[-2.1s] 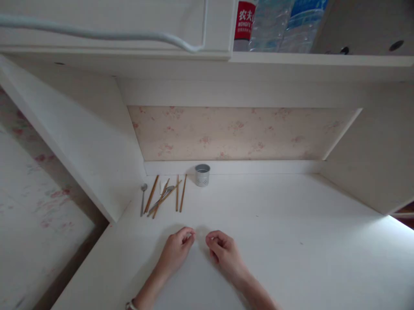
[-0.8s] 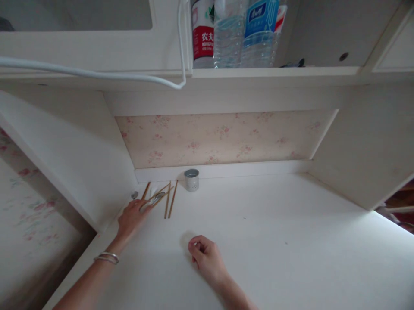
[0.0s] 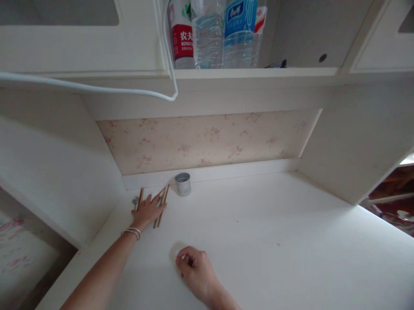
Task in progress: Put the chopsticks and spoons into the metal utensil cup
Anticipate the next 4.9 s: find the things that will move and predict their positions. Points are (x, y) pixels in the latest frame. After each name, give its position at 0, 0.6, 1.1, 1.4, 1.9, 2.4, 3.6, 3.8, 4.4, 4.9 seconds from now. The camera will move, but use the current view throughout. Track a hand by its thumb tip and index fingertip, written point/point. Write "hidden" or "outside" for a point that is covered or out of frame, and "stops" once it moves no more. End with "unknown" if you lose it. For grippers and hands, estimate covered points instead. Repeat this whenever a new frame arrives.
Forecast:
metal utensil cup: (183, 183) (183, 183) (183, 183) (183, 183) (183, 186) (190, 221) (195, 265) stops
light wooden chopstick: (143, 228) (152, 240) (137, 258) (95, 282) (95, 282) (95, 282) (126, 268) (114, 253) (183, 233) (189, 235)
light wooden chopstick: (160, 207) (157, 243) (157, 248) (138, 282) stops
dark wooden chopstick: (164, 206) (160, 242) (160, 248) (143, 280) stops
dark wooden chopstick: (140, 199) (134, 242) (127, 244) (126, 247) (120, 273) stops
light wooden chopstick: (142, 199) (135, 244) (128, 245) (127, 248) (122, 273) stops
long thin metal spoon: (135, 203) (121, 256) (110, 263) (111, 265) stops
white ceramic spoon: (142, 223) (147, 240) (143, 246) (136, 252) stops
metal tablespoon: hidden hidden (139, 270) (124, 293) stops
left hand: (164, 203)/(159, 195) (147, 262)/(151, 247) (145, 262)/(145, 248) (131, 254)/(133, 251) (123, 255)/(128, 251) (120, 257)/(126, 253) (133, 265)/(138, 262) (140, 250)/(142, 246) (189, 232)/(190, 226) (192, 232)/(194, 235)
right hand: (179, 259)/(175, 264) (180, 263)/(175, 267) (180, 259)/(178, 262) (182, 224)/(183, 211) (183, 191)/(184, 187) (195, 224)/(196, 222) outside/(238, 293) stops

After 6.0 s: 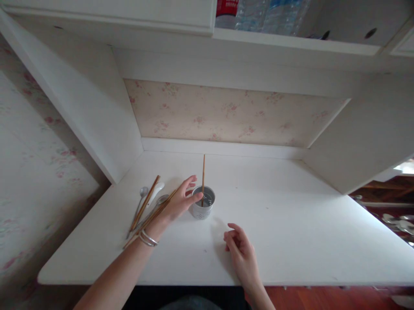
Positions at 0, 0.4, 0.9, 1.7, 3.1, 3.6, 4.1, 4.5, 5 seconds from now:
light wooden chopstick: (146, 222) (146, 222) (146, 222) (146, 222) (193, 183) (221, 178) (210, 182) stops
left hand: (201, 193)/(197, 178) (205, 215)/(195, 183) (207, 218)/(202, 200) (207, 215)/(201, 196) unknown
right hand: (227, 233)/(227, 226) (222, 234)/(222, 230) (147, 222)/(149, 225) (157, 207)/(159, 205) (192, 184)/(195, 181) (220, 177)/(222, 173) (211, 178)/(209, 178) (207, 181)/(205, 180) (207, 182)/(205, 181)

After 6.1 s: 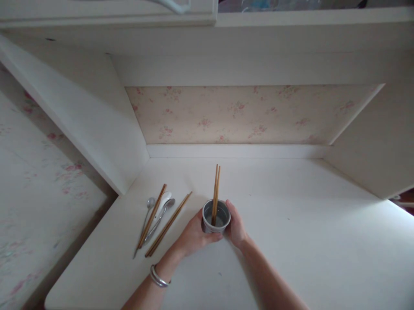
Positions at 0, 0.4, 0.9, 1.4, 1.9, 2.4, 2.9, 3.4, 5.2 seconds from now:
light wooden chopstick: (168, 225) (168, 225) (174, 215) (173, 210) (191, 176) (210, 186) (213, 195) stops
left hand: (223, 238)/(220, 209) (209, 238)/(207, 211) (171, 222)/(173, 222) (173, 214)/(174, 219) (195, 183)/(193, 180) (214, 188)/(211, 184) (215, 197)/(214, 199) (214, 200)/(213, 200) unknown
right hand: (226, 200)/(209, 208) (228, 200)/(212, 204) (235, 198)/(220, 199) (243, 196)/(230, 199) (241, 196)/(230, 199) (242, 196)/(231, 199) (241, 196)/(230, 199) (241, 196)/(229, 199) (162, 225)/(167, 228)

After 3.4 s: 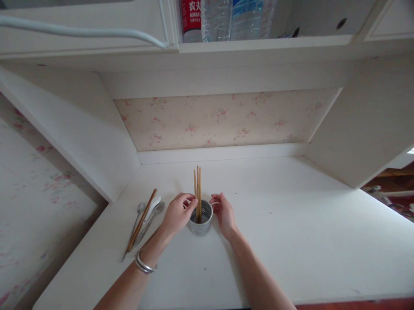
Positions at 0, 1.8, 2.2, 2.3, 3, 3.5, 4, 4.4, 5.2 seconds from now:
dark wooden chopstick: (160, 225) (160, 225) (158, 228) (160, 223) (175, 181) (208, 187) (203, 193) stops
right hand: (222, 194)/(213, 197) (148, 225)/(154, 228) (161, 219)/(163, 215) unknown

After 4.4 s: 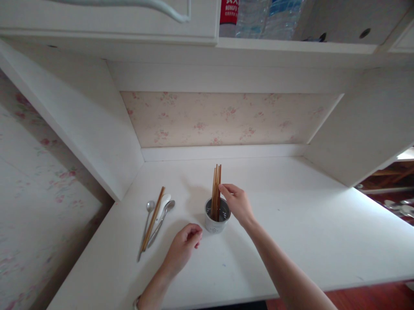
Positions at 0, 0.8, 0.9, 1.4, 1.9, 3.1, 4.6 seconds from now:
dark wooden chopstick: (153, 219) (153, 219) (153, 219) (158, 211) (161, 220) (204, 171) (213, 192)
left hand: (202, 232)/(203, 235) (177, 220)/(178, 222) (159, 216)/(160, 220) (158, 217)/(153, 224) (166, 218)/(157, 227) (211, 179)/(207, 177) (215, 194)/(213, 195)
right hand: (221, 185)/(217, 188) (237, 200)/(230, 206) stops

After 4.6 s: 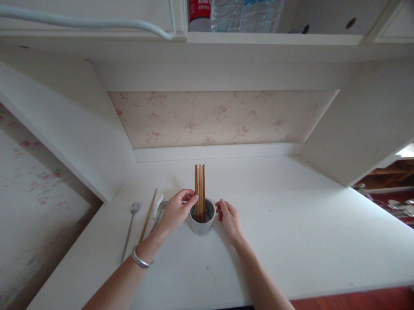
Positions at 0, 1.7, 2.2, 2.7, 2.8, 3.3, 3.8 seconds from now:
light wooden chopstick: (148, 217) (142, 221) (136, 209) (215, 181) (217, 183) (206, 193) (206, 194)
left hand: (198, 195)/(197, 196) (205, 235)/(200, 208) (202, 235)/(200, 210) (205, 235)/(202, 207) stops
right hand: (221, 199)/(215, 207) (136, 226)/(137, 217) (139, 217)/(137, 204) (208, 186)/(209, 185) (212, 186)/(211, 187) (206, 195)/(202, 198) (204, 197)/(202, 199)

